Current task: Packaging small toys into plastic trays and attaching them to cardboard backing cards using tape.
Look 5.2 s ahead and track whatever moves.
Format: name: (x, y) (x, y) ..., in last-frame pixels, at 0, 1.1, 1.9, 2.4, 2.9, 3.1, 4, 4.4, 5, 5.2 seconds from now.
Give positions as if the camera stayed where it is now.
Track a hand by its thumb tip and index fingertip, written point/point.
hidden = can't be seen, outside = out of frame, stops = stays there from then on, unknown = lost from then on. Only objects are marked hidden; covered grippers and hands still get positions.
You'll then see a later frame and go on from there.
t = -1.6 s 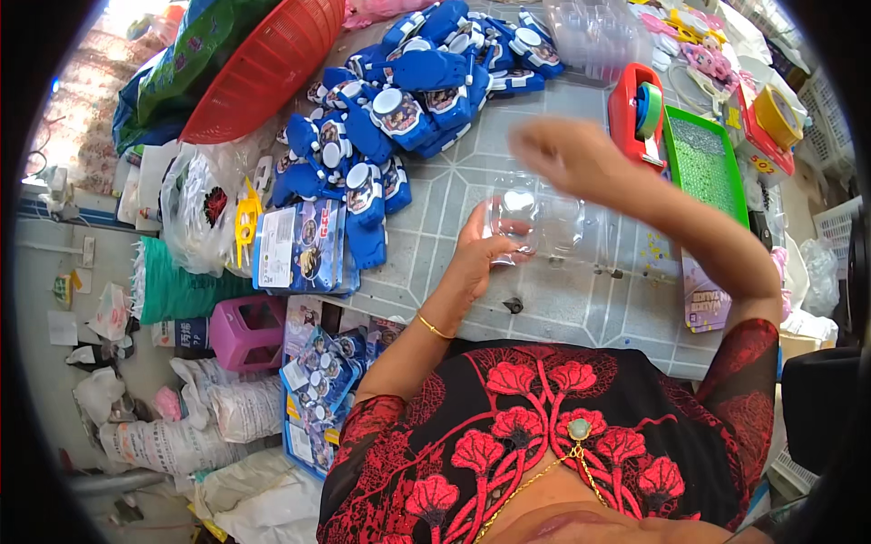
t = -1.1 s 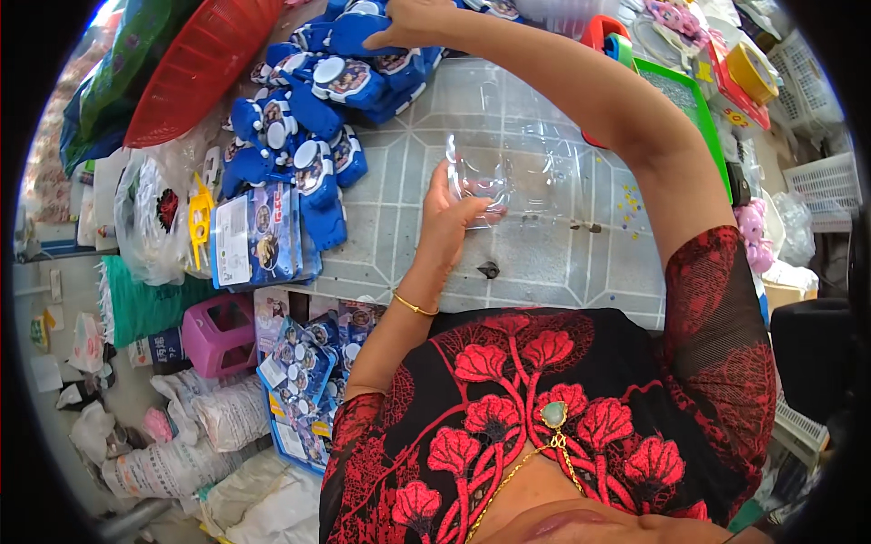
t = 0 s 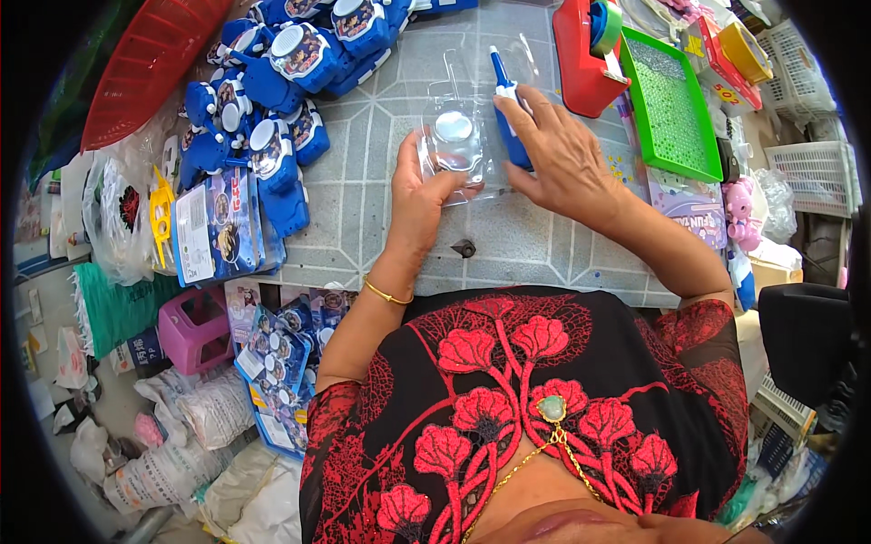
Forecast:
clear plastic blister tray: (483, 122) (481, 122) (487, 126) (495, 131) (497, 132) (494, 132) (485, 188) (461, 222) stops
blue toy walkie-talkie: (514, 128) (507, 128) (518, 135) (524, 136) (524, 136) (524, 136) (512, 191) (490, 237) stops
blue toy walkie-talkie: outside outside outside outside outside (465, 29) (448, 179) (427, 215) stops
left hand: (459, 172)/(435, 129) (458, 174)/(429, 130) (465, 174)/(433, 128) (470, 178)/(431, 127) (473, 173)/(432, 126) (457, 159)/(426, 131) (423, 174)/(400, 144) (271, 240)/(227, 244) (274, 259)/(240, 252) (271, 269)/(245, 260)
right hand: (516, 163)/(510, 102) (498, 161)/(494, 97) (524, 138)/(539, 97) (503, 2)/outside outside (477, 14)/outside (489, 209)/(477, 156) (473, 222)/(457, 176) (477, 213)/(456, 175) (477, 212)/(455, 173)

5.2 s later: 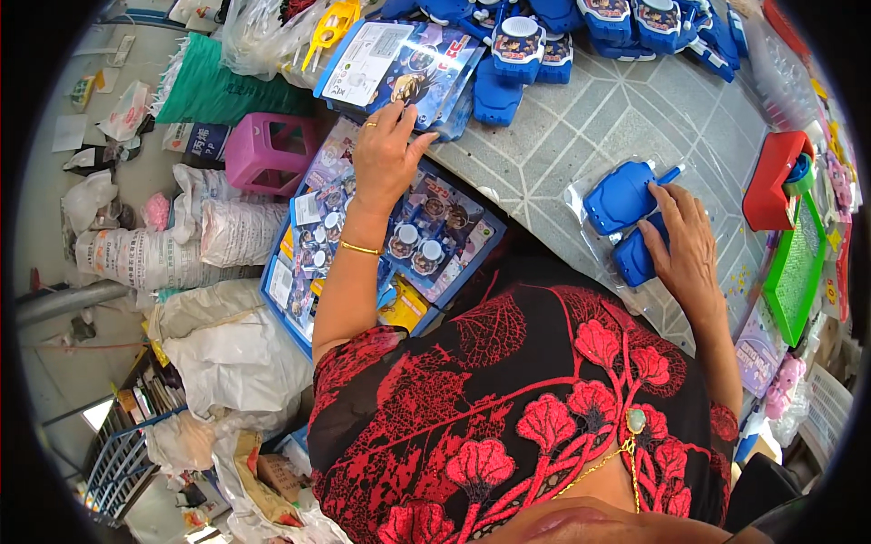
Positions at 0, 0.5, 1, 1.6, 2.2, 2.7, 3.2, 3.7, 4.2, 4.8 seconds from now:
clear plastic blister tray: (623, 224) (623, 224) (623, 224) (623, 224) (605, 196) (616, 203) (638, 204) (627, 198) (628, 200) (635, 198)
blue toy walkie-talkie: (637, 254) (637, 254) (637, 254) (637, 254) (561, 202) (575, 206) (596, 198) (591, 194) (592, 191) (597, 197)
blue toy walkie-talkie: (619, 196) (619, 196) (619, 196) (619, 196) (603, 164) (615, 169) (636, 173) (631, 162) stops
printed cardboard backing card: (397, 71) (386, 61) (490, 76) (715, 121) (696, 307) (697, 307) (698, 308) (700, 314) (709, 314) (704, 318)
left hand: (432, 136)/(415, 110) (381, 111)/(380, 108) (456, 135)/(461, 126) (609, 210)/(614, 173) (609, 129)/(626, 129) (616, 131)/(629, 132) (622, 307)/(649, 274) (611, 289)/(631, 284) (617, 283)/(632, 282) (627, 288)/(636, 288)
right hand: (650, 226)/(658, 186) (650, 224)/(659, 185) (644, 188)/(621, 167) (803, 223)/(795, 205) (742, 357)/(737, 346) (736, 356)/(731, 345) (741, 359)/(738, 350) (740, 365)/(735, 363) (740, 373)/(733, 375) (734, 373)/(723, 381)

